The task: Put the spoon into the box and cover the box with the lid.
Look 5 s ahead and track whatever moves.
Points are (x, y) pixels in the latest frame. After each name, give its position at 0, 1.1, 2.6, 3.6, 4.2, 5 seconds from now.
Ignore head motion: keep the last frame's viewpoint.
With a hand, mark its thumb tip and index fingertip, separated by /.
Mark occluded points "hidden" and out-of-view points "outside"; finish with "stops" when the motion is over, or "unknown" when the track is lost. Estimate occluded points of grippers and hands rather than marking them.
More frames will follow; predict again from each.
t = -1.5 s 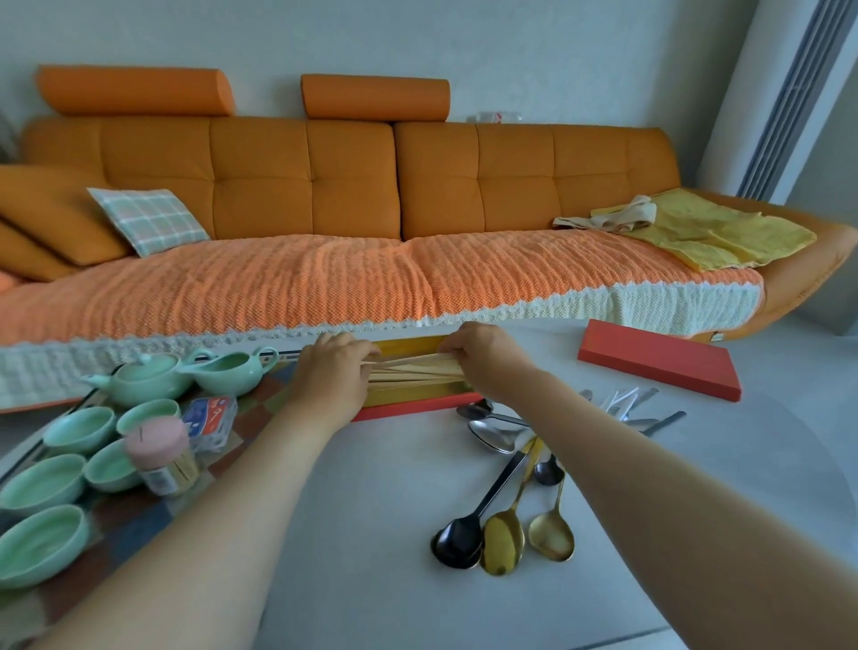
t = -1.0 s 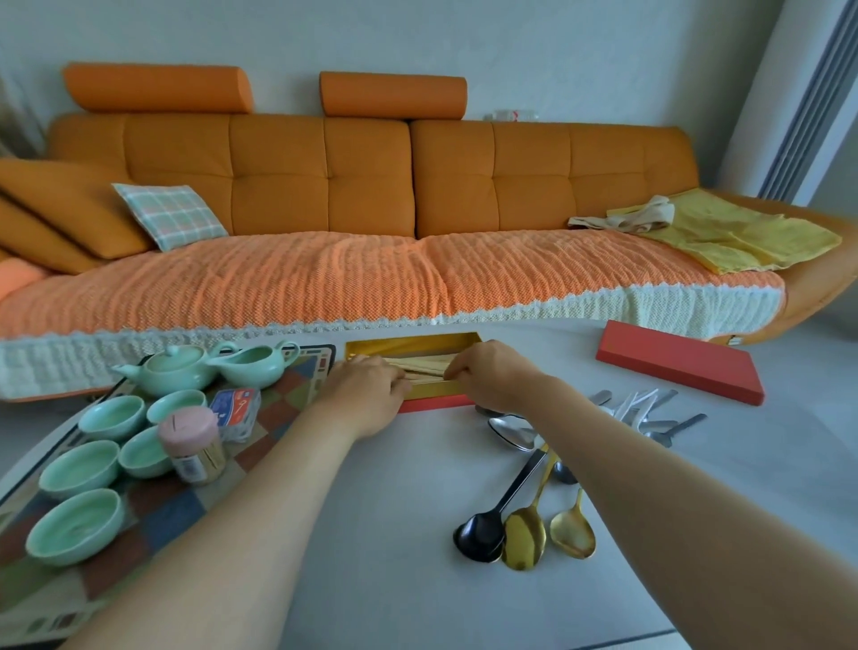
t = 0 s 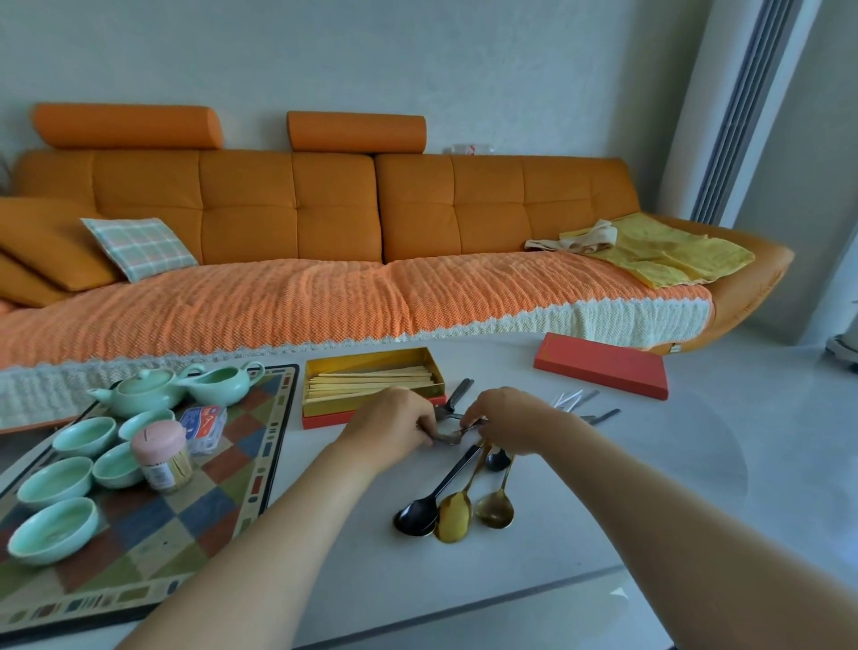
bundle of wooden chopsticks: (370, 382) (370, 382) (389, 395) (380, 392) stops
red box with gold lining: (373, 390) (373, 390) (385, 410) (377, 407) stops
large silver spoon: (459, 432) (365, 375) (380, 402) (372, 404) (370, 406) (348, 408)
left hand: (432, 437)/(438, 432) (339, 386)/(348, 363) (369, 393)/(370, 368) (353, 395)/(361, 394) (359, 393)/(358, 383) (402, 432)/(427, 418)
right hand: (485, 422)/(458, 424) (400, 370)/(388, 373) (425, 375)/(397, 367) (427, 388)/(406, 390) (422, 376)/(395, 376) (457, 402)/(439, 411)

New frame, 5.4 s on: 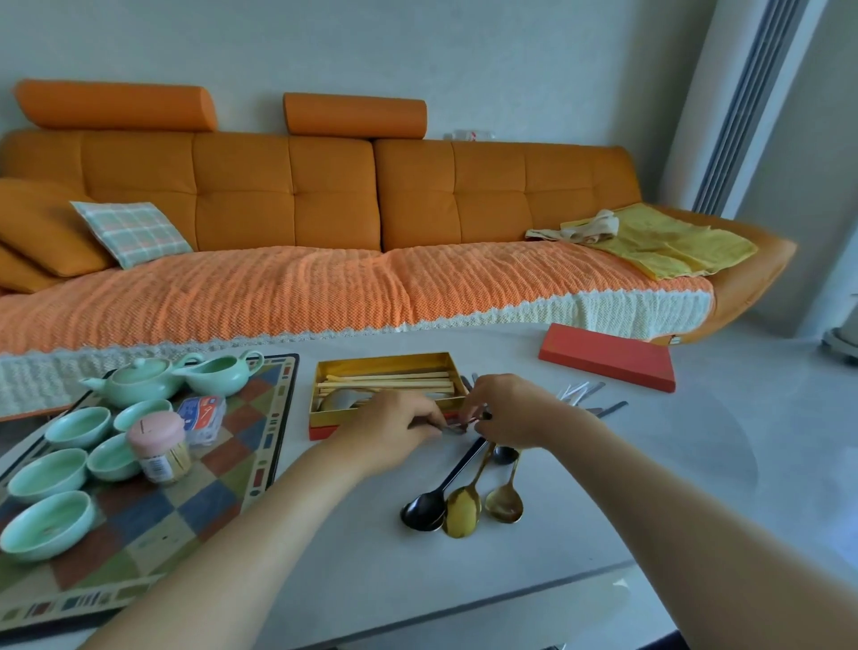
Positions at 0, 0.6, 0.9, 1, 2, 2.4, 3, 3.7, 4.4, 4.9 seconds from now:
large silver spoon: (460, 425) (374, 364) (371, 386) (372, 391) (355, 391) stops
small dark steel spoon: (421, 430) (421, 430) (421, 430) (421, 430) (437, 439) (417, 437) (374, 396) (385, 391) (399, 387) hidden
small black spoon: (481, 391) (481, 391) (481, 391) (481, 391) (481, 391) (481, 391) (481, 391) (481, 391) (481, 391) (439, 406)
left hand: (440, 425)/(448, 424) (329, 352)/(338, 349) (343, 386)/(350, 369) (348, 386)/(355, 373) (434, 447)/(441, 422) (420, 438)/(425, 437) (367, 397)/(367, 379) (368, 401)/(379, 370) (468, 435)/(465, 405) (436, 407)/(434, 402)
right hand: (480, 421)/(457, 422) (422, 365)/(413, 363) (406, 380)/(395, 385) (411, 384)/(391, 388) (450, 428)/(434, 423) (423, 437)/(421, 436) (406, 383)/(392, 391) (406, 391)/(399, 384) (505, 412)/(466, 407) (442, 402)/(434, 402)

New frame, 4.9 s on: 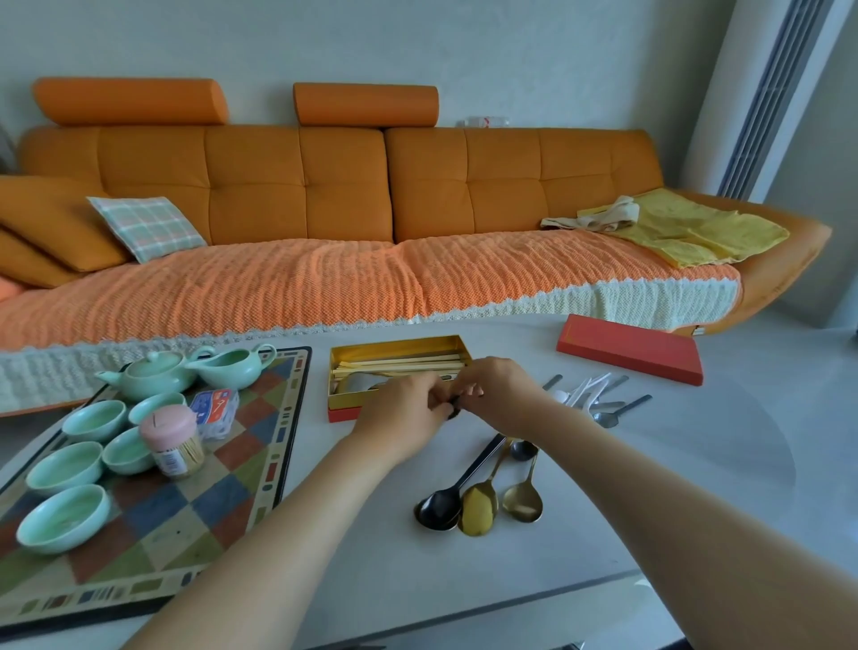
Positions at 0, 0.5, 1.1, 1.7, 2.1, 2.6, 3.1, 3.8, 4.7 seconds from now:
small black spoon: (454, 401) (389, 369) (408, 378) stops
large black spoon: (456, 488) (456, 488) (456, 488) (453, 492) (426, 459) (397, 431) (388, 357) (383, 374) (391, 373)
small round gold spoon: hidden hidden hidden hidden (387, 493) (354, 431) (354, 431) (354, 431) (378, 413)
left hand: (451, 401)/(448, 396) (369, 371)/(377, 353) (398, 395)/(403, 362) (464, 500)/(443, 476) (411, 464)/(426, 452) (381, 420)/(388, 422) (363, 356)/(372, 338) (380, 384)/(373, 362) (362, 424)/(373, 408)
right hand: (457, 396)/(449, 396) (423, 360)/(398, 361) (446, 367)/(415, 373) (475, 453)/(454, 455) (455, 440)/(448, 442) (424, 416)/(421, 417) (431, 350)/(422, 353) (405, 371)/(389, 362) (423, 410)/(417, 415)

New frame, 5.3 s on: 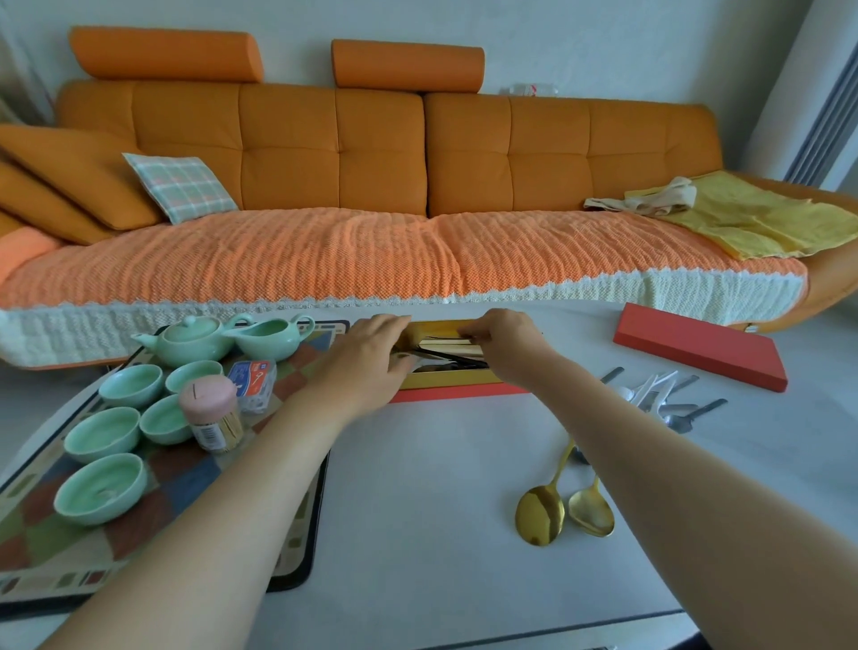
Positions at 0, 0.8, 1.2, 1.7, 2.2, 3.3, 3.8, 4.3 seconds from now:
oval gold spoon: (550, 490) (550, 490) (550, 490) (498, 483) (452, 382) (436, 348) (428, 347) (428, 347)
left hand: (416, 350)/(409, 308) (435, 366)/(432, 333) (506, 433)/(501, 422) (533, 483)/(509, 457) (436, 389)/(454, 372) (426, 359)/(416, 331) (528, 389)/(529, 375) (614, 453)/(599, 420)
right hand: (494, 330)/(460, 327) (485, 351)/(451, 350) (564, 427)/(518, 434) (511, 452)/(504, 454) (482, 386)/(468, 389) (453, 347)/(459, 372) (585, 355)/(559, 369) (627, 418)/(589, 409)

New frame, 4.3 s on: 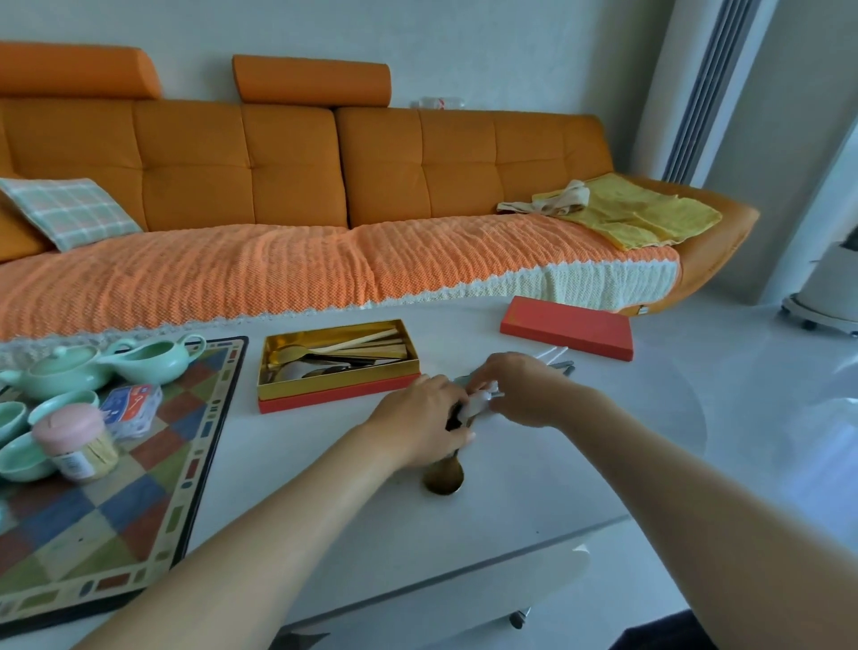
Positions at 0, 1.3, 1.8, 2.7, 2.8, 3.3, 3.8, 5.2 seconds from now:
white plastic spoon: (479, 399) (328, 354) stops
white plastic spoon: hidden (561, 411) (561, 411) (482, 402) (460, 400) (363, 345) (329, 342) (327, 358)
white plastic spoon: hidden (537, 361) (537, 361) (537, 361) (537, 361) (537, 361) (537, 361) (469, 357)
left hand: (477, 429)/(469, 402) (320, 362)/(322, 342) (362, 362)/(354, 322) (479, 415)/(489, 387) (467, 401)/(475, 389) (359, 335)/(356, 325) (327, 348)/(325, 324) (459, 360)/(459, 332)
right hand: (494, 397)/(463, 393) (366, 346)/(343, 349) (389, 341)/(360, 337) (502, 402)/(475, 404) (475, 399)/(454, 392) (404, 351)/(392, 344) (369, 330)/(350, 333) (474, 361)/(453, 337)

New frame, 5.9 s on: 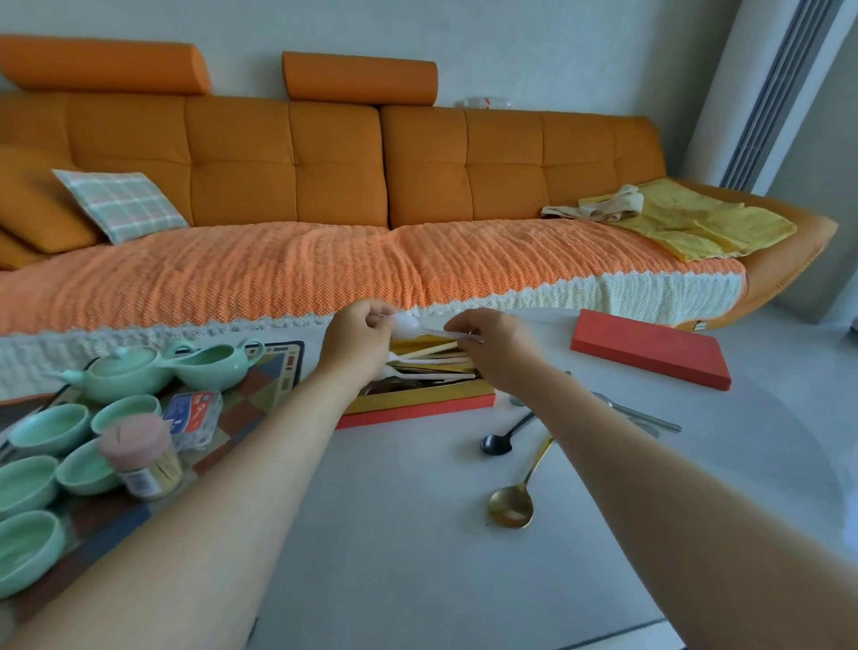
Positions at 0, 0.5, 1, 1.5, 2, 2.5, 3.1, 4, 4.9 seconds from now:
white plastic spoon: (426, 330) (401, 365) (427, 372) (407, 376) (407, 376) (407, 376) (407, 376) (407, 376) hidden
small black spoon: (508, 436) (508, 436) (508, 436) (510, 432) (459, 368) (401, 383) (429, 383) (429, 383) hidden
small silver spoon: (554, 382) (554, 382) (554, 382) (554, 382) (554, 382) (554, 382) (554, 382) (496, 405) (421, 375)
left hand: (381, 314)/(395, 305) (387, 353)/(376, 333) (416, 354)/(402, 329) (526, 464)/(510, 432) (452, 357)/(464, 356) (374, 362)/(383, 355) (405, 371)/(409, 378) (502, 408)/(504, 398) (407, 385)/(405, 363)
right hand: (466, 337)/(449, 328) (442, 335)/(420, 331) (469, 334)/(438, 335) (545, 418)/(510, 419) (494, 366)/(474, 371) (432, 363)/(403, 376) (476, 356)/(435, 354) (506, 410)/(501, 408) (455, 360)/(433, 368)

